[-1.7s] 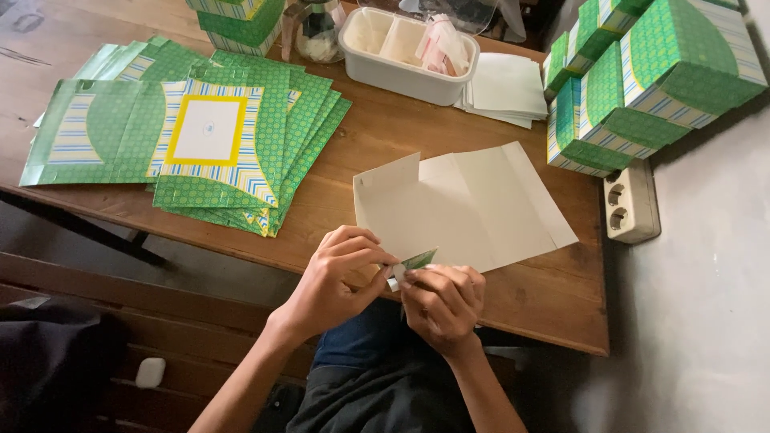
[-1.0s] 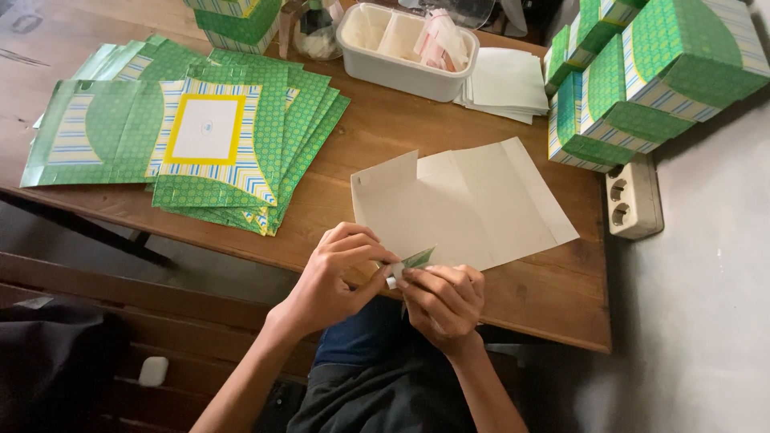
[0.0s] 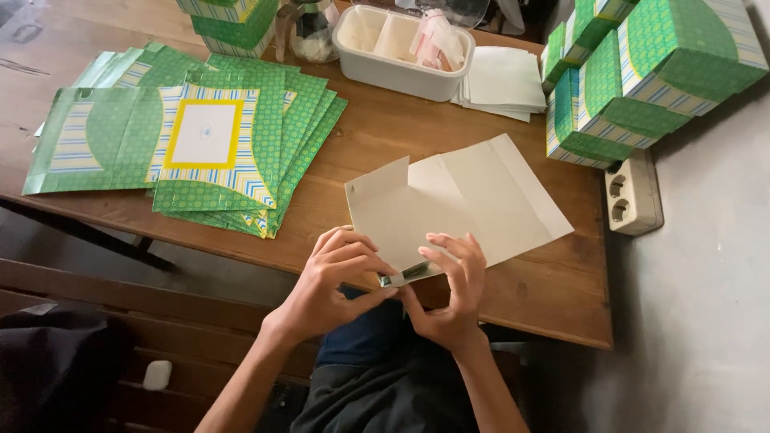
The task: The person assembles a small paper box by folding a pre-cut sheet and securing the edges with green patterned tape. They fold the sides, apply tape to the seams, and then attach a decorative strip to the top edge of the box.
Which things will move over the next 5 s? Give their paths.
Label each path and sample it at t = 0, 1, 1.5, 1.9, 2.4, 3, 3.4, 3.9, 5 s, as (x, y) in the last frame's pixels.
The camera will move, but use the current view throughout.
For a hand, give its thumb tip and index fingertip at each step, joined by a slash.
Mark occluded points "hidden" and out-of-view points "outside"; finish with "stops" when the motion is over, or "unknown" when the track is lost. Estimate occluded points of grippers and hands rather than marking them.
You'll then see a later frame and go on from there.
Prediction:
folding paper box, white inside and green outside: (448, 212) (447, 222) (447, 225) (446, 224) (445, 238) (447, 240) (439, 243) (434, 239) (432, 227)
left hand: (393, 290)/(392, 274) (382, 286)/(384, 284) (375, 278)/(380, 278) (379, 282)/(377, 275) (369, 287)/(378, 277) (396, 293)/(405, 294) (379, 288)/(378, 280) (373, 307)/(385, 310) (391, 290)/(393, 294)
right hand: (397, 281)/(420, 253) (394, 281)/(403, 282) (397, 275)/(401, 273) (397, 274)/(400, 270) (449, 317)/(458, 287) (450, 324)/(462, 302) (443, 318)/(442, 300) (445, 287)/(444, 290) (402, 282)/(396, 266)

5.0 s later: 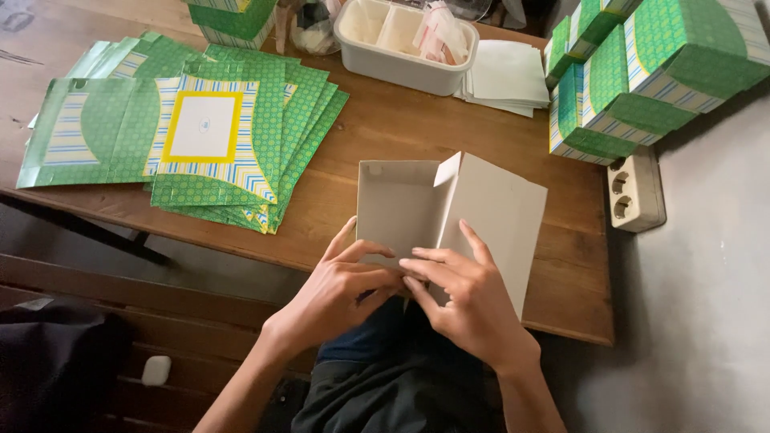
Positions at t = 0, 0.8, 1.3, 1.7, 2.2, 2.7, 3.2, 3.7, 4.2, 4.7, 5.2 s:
folding paper box, white inside and green outside: (438, 225) (448, 221) (449, 220) (443, 218) (427, 205) (424, 209) (423, 205) (431, 206) (435, 212) (439, 218) (435, 219)
left hand: (395, 289)/(397, 293) (421, 275)/(435, 264) (443, 276)/(440, 282) (446, 262)/(441, 273) (433, 256)/(433, 260) (425, 254)/(428, 259) (423, 249)/(427, 253) (429, 251)/(431, 250) (429, 259)/(436, 260) (429, 265)/(437, 269) (424, 266)/(437, 267)
right hand: (407, 281)/(401, 264) (457, 288)/(457, 269) (475, 289)/(456, 277) (444, 281)/(460, 266) (450, 268)/(450, 264) (439, 260)/(447, 272) (444, 267)/(445, 281) (452, 272)/(439, 277) (457, 280)/(436, 282) (444, 291)/(429, 293) (433, 282)/(432, 288)

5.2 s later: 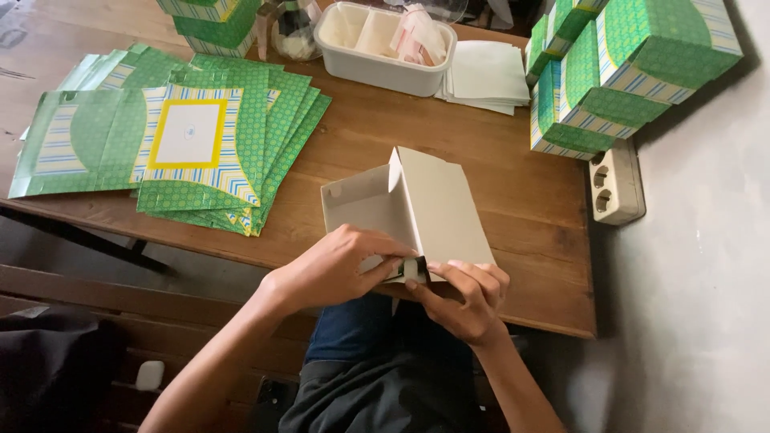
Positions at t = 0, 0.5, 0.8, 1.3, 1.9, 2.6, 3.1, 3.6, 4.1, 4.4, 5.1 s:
folding paper box, white inside and green outside: (408, 215) (408, 216) (406, 220) (408, 221) (403, 220) (415, 228) (413, 229) (411, 230) (411, 232) (409, 243) (395, 216)
left hand: (397, 262)/(411, 263) (395, 266)/(409, 267) (391, 267)/(404, 270) (401, 286)/(417, 272) (398, 283)/(411, 270) (393, 293)/(393, 282) (401, 296)/(398, 290) (397, 297)/(399, 286) (396, 293)/(394, 281) (388, 293)/(401, 287) (327, 152)/(333, 126)
right hand: (409, 279)/(407, 284) (405, 280)/(406, 291) (410, 278)/(407, 288) (410, 277)/(425, 273) (407, 274)/(422, 263) (409, 289)/(420, 286) (408, 293)/(423, 287) (406, 289)/(415, 285) (402, 288)/(405, 285) (432, 251)/(437, 209) (425, 288)/(421, 301)

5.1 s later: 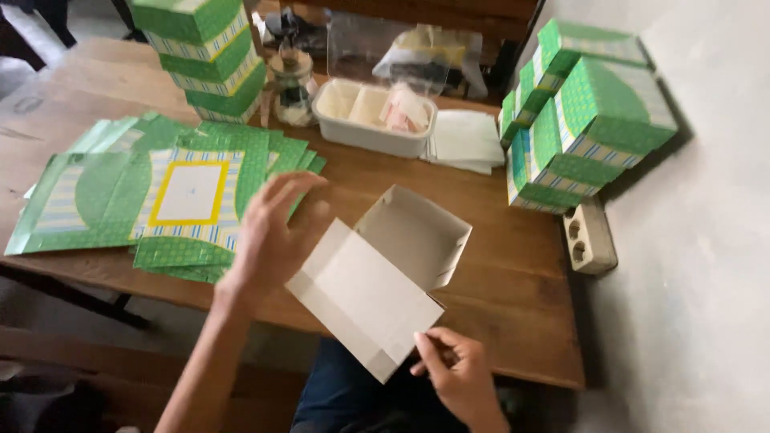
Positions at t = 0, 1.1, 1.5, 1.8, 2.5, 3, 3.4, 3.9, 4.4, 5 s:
folding paper box, white inside and green outside: (387, 267) (374, 260) (374, 255) (372, 257) (377, 255) (386, 250) (393, 246) (399, 251) (398, 257) (402, 257)
left hand: (324, 209)/(330, 187) (376, 322)/(377, 312) (375, 295)/(369, 299) (370, 297)/(367, 301) (393, 289)/(393, 287) (415, 279)/(414, 288) (416, 287)/(424, 287) (403, 277)/(411, 287) (398, 279)/(412, 290) (410, 285)/(414, 293)
right hand: (417, 338)/(413, 352) (446, 302)/(436, 303) (446, 303)/(436, 303) (449, 307)/(442, 307) (448, 301)/(432, 293) (433, 305)/(431, 303) (417, 307)/(423, 300) (421, 301)/(413, 305) (415, 303)/(412, 308) (422, 304)/(420, 315)

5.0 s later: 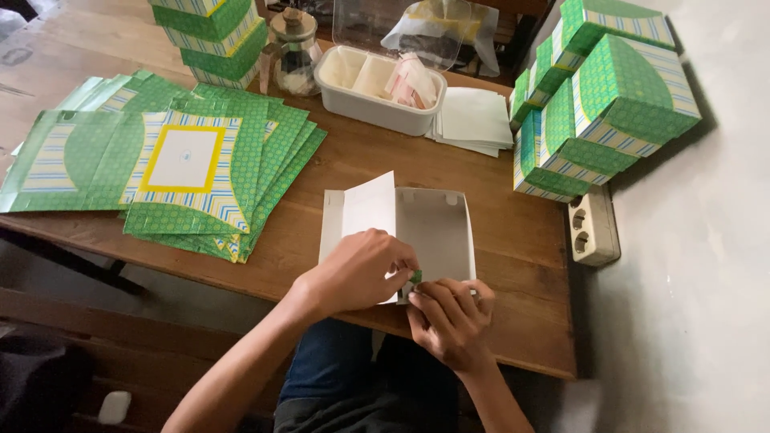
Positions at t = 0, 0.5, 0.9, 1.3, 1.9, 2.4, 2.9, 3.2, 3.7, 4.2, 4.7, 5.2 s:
folding paper box, white inside and green outside: (398, 241) (401, 240) (401, 240) (404, 243) (398, 244) (399, 244) (393, 245) (396, 246) (397, 249) (398, 253) stops
left hand: (405, 270)/(409, 278) (405, 273)/(397, 285) (410, 276)/(404, 287) (413, 298)/(415, 277) (413, 308)/(418, 268) (409, 304)/(412, 286) (411, 304)/(414, 287) (415, 286)/(415, 273) (406, 280)/(424, 280) (410, 283)/(420, 275) (414, 285)/(422, 274) (416, 288)/(423, 276)
right hand: (416, 289)/(414, 301) (419, 288)/(416, 297) (417, 289)/(414, 295) (425, 290)/(421, 296) (421, 299)/(424, 283) (424, 300)/(422, 286) (421, 301)/(420, 292) (422, 303)/(422, 296) (423, 301)/(421, 294) (422, 299)/(420, 293) (426, 303)/(422, 295) (425, 307)/(425, 300)

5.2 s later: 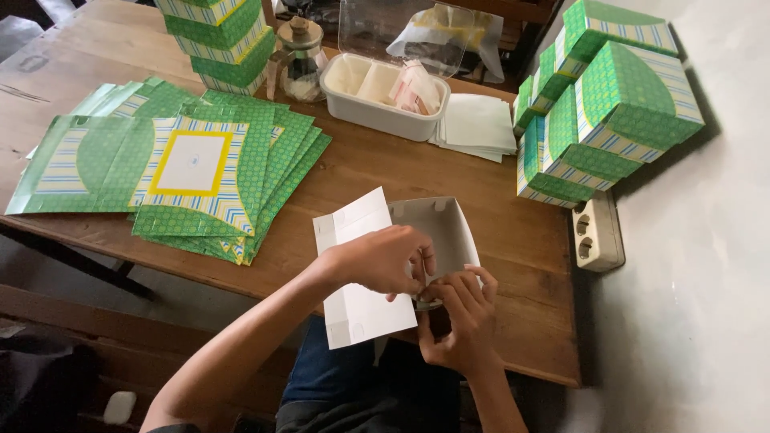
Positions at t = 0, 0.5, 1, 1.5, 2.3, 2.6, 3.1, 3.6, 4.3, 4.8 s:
left hand: (417, 290)/(425, 279) (421, 284)/(415, 272) (402, 306)/(406, 289) (401, 304)/(410, 287) (389, 298)/(394, 301) (391, 293)/(396, 301) (394, 299)/(397, 308) (394, 304)/(398, 308) (386, 297)/(390, 302) (388, 303)/(388, 305)
right hand: (426, 309)/(426, 302) (419, 296)/(426, 290) (416, 297)/(418, 293) (411, 303)/(418, 294) (415, 302)/(418, 304) (416, 298)/(421, 299) (418, 300)/(422, 301) (417, 301)/(422, 302) (418, 303)/(421, 303) (425, 303)/(428, 300)

